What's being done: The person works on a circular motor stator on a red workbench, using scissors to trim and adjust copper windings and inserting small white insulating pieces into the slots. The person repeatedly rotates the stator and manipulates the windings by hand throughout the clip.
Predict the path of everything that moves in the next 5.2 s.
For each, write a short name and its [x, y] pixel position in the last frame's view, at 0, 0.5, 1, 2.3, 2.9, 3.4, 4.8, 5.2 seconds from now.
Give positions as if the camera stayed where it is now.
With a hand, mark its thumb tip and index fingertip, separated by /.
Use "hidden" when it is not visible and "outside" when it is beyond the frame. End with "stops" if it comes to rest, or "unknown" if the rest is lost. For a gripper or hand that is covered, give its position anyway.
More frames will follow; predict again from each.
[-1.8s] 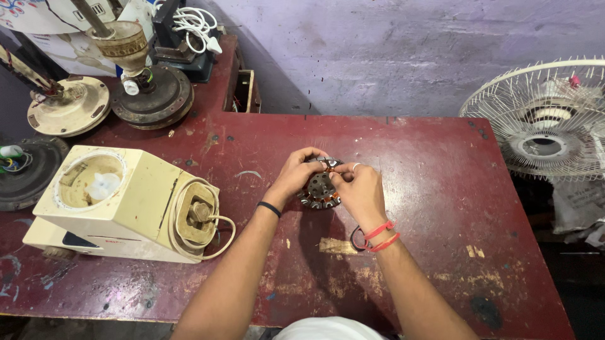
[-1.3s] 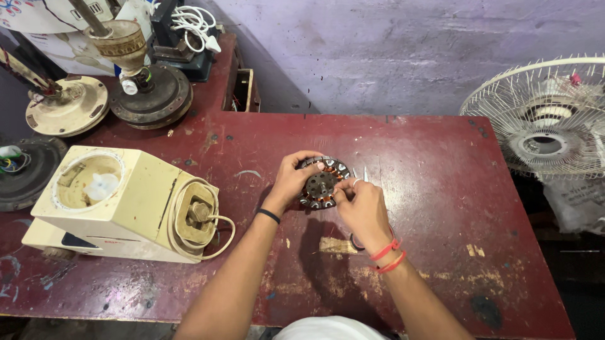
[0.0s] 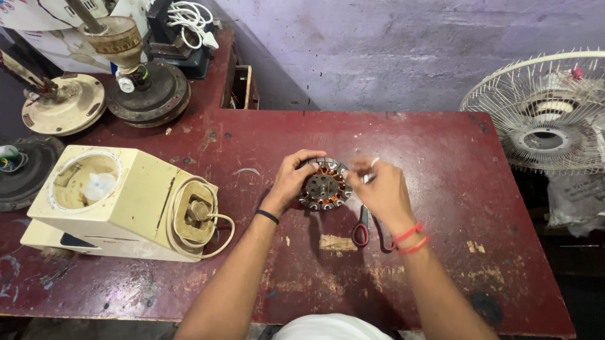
left hand: [317, 167]/[324, 157] [322, 167]/[321, 151] [318, 168]/[318, 149] [289, 338]/outside [318, 199]/[319, 200] [318, 209]/[328, 207] [318, 167]/[319, 150] [324, 166]/[325, 153]
right hand: [350, 175]/[354, 162] [329, 164]/[333, 147] [328, 169]/[332, 155] [328, 168]/[332, 160] [326, 168]/[329, 159] [326, 167]/[329, 159] [321, 171]/[323, 158] [339, 181]/[347, 170]

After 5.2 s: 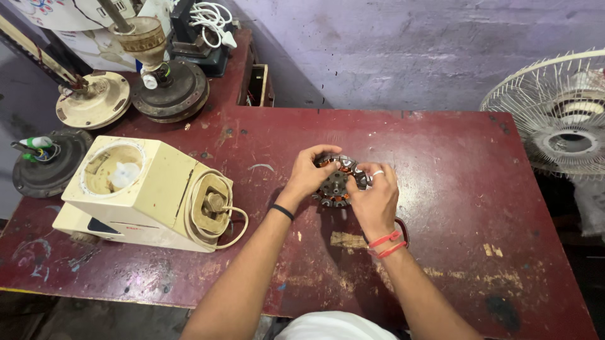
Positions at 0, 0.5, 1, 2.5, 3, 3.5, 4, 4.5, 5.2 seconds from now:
left hand: [338, 164]/[340, 152] [341, 167]/[340, 155] [332, 172]/[343, 174] [338, 164]/[344, 152] [337, 164]/[343, 155] [339, 168]/[343, 156] [336, 165]/[341, 159] stops
right hand: [353, 179]/[361, 168] [351, 188]/[348, 184] [342, 215]/[334, 210] [357, 161]/[356, 157] [352, 169]/[355, 170] [351, 172]/[352, 168] [351, 182]/[350, 177] [355, 198]/[351, 192] [352, 213]/[347, 209]

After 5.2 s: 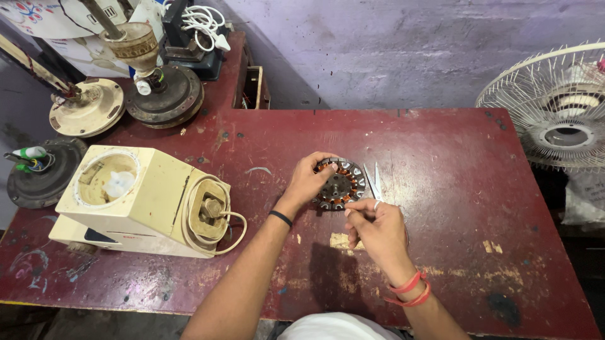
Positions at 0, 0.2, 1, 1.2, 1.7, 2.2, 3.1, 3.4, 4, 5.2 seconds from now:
right hand: [350, 213]/[345, 209] [348, 220]/[341, 214] [341, 167]/[348, 146] [341, 169]/[346, 151] [336, 167]/[343, 146] [337, 177]/[345, 177] [293, 315]/[294, 313] outside [366, 293]/[367, 299] [339, 198]/[337, 200]

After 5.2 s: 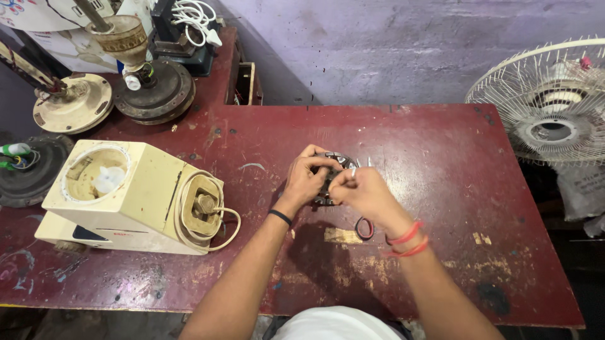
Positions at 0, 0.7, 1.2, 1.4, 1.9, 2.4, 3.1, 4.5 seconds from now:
left hand: [325, 168]/[337, 165] [330, 164]/[323, 146] [331, 163]/[326, 151] [331, 163]/[327, 151] [325, 160]/[327, 153] stops
right hand: [334, 192]/[332, 194] [338, 148]/[340, 150] [345, 154]/[343, 154] [347, 161]/[346, 159] [344, 166]/[344, 163] [343, 177]/[341, 177] [338, 208]/[336, 209] [394, 193]/[397, 182]

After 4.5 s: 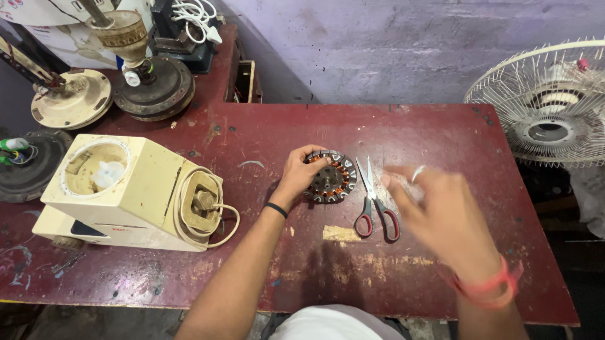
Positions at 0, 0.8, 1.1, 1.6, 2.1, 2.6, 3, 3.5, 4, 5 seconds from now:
left hand: [329, 160]/[329, 154] [326, 158]/[328, 152] [327, 160]/[327, 155] [328, 157]/[328, 154] [324, 155]/[321, 138] [331, 158]/[330, 146] [329, 160]/[336, 152] [321, 164]/[336, 162] [323, 164]/[332, 165] [329, 159]/[331, 135]
right hand: [394, 189]/[397, 178] [337, 160]/[333, 152] [336, 159]/[332, 155] [335, 157]/[332, 152] [329, 160]/[328, 155] [347, 182]/[347, 182] [338, 220]/[332, 220] [323, 247]/[327, 253] [359, 238]/[352, 248] [337, 174]/[343, 169]

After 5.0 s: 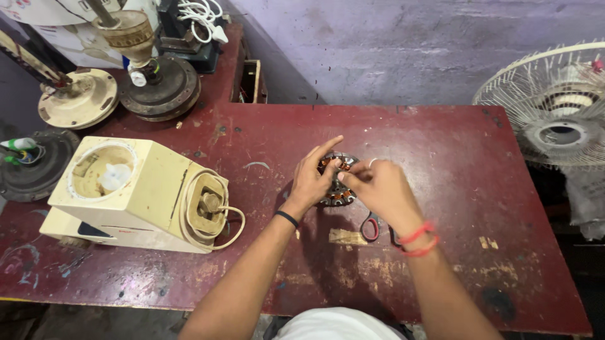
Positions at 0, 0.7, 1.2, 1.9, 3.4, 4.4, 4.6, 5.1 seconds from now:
left hand: [337, 161]/[340, 137] [329, 168]/[346, 160] [338, 161]/[342, 153] stops
right hand: [345, 177]/[351, 172] [339, 183]/[337, 185] [350, 147]/[350, 146] [348, 146]/[350, 143] [360, 191]/[354, 190] [351, 194]/[347, 194] [352, 194]/[348, 196] [347, 219]/[341, 220]

